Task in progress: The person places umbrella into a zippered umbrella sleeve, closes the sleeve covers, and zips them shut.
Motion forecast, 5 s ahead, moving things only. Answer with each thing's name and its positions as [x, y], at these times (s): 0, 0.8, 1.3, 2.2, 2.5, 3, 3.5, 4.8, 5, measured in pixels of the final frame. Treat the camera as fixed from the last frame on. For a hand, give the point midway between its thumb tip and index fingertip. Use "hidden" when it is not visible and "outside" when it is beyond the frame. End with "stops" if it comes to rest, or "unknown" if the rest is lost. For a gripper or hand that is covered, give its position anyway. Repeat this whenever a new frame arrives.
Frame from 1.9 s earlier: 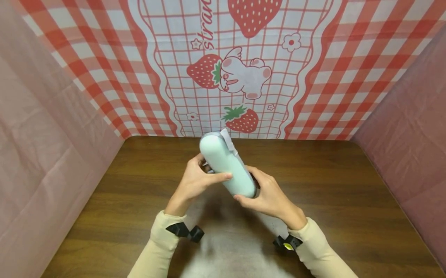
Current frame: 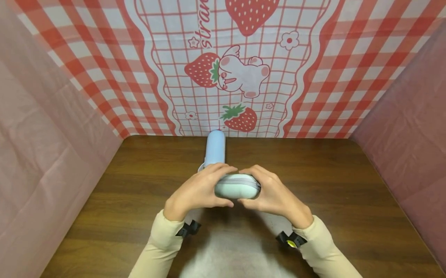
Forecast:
mint green zippered umbrella case: [231, 186] [232, 191] [228, 191] [225, 191] stops
left hand: [238, 187] [238, 194] [236, 191] [232, 192] [232, 192] [232, 197] stops
right hand: [243, 188] [239, 192] [240, 188] [249, 182] [252, 184] [253, 185] [255, 186] [249, 184] [250, 184]

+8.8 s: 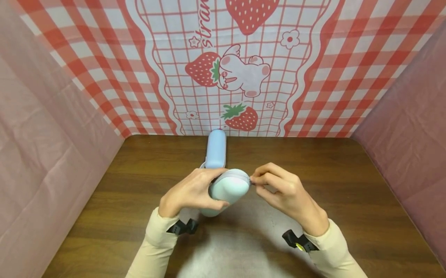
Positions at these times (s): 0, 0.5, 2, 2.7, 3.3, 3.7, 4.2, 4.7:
mint green zippered umbrella case: [226, 192] [227, 190] [232, 184] [233, 184] [234, 190] [231, 187] stops
left hand: [234, 189] [235, 188] [238, 178] [237, 172] [235, 178] [236, 175] [235, 171] [234, 171]

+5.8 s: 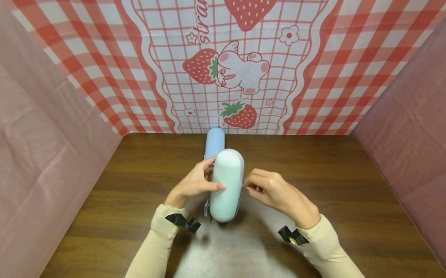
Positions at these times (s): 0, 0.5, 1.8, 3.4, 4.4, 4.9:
mint green zippered umbrella case: [227, 185] [226, 185] [226, 183] [223, 179] [220, 173] [219, 172]
left hand: [232, 171] [231, 168] [229, 166] [226, 161] [220, 158] [219, 157]
right hand: [250, 187] [249, 189] [248, 192] [247, 195] stops

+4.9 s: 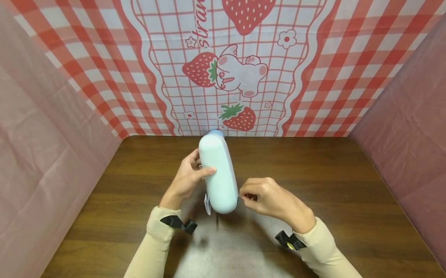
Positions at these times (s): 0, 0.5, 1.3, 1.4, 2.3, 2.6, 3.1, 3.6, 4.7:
mint green zippered umbrella case: [219, 174] [217, 173] [217, 171] [217, 172] [218, 171] [220, 172] [222, 171] [226, 171] [229, 182]
left hand: [219, 159] [217, 158] [216, 157] [216, 157] [217, 157] [218, 158] [221, 158] [222, 157] [226, 172]
right hand: [246, 197] [245, 198] [246, 198] [246, 198] [248, 190] [243, 183] [236, 185] [239, 183] [242, 184]

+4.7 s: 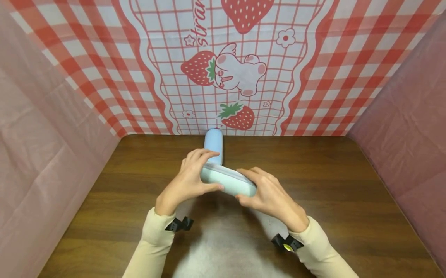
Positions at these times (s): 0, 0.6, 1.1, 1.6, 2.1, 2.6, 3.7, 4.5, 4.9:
mint green zippered umbrella case: [228, 181] [229, 191] [231, 195] [228, 193] [228, 196] [226, 195] [223, 197] stops
left hand: [225, 171] [236, 188] [235, 196] [231, 196] [233, 200] [231, 200] [229, 202] stops
right hand: [240, 183] [237, 191] [235, 193] [235, 190] [238, 190] [242, 186] stops

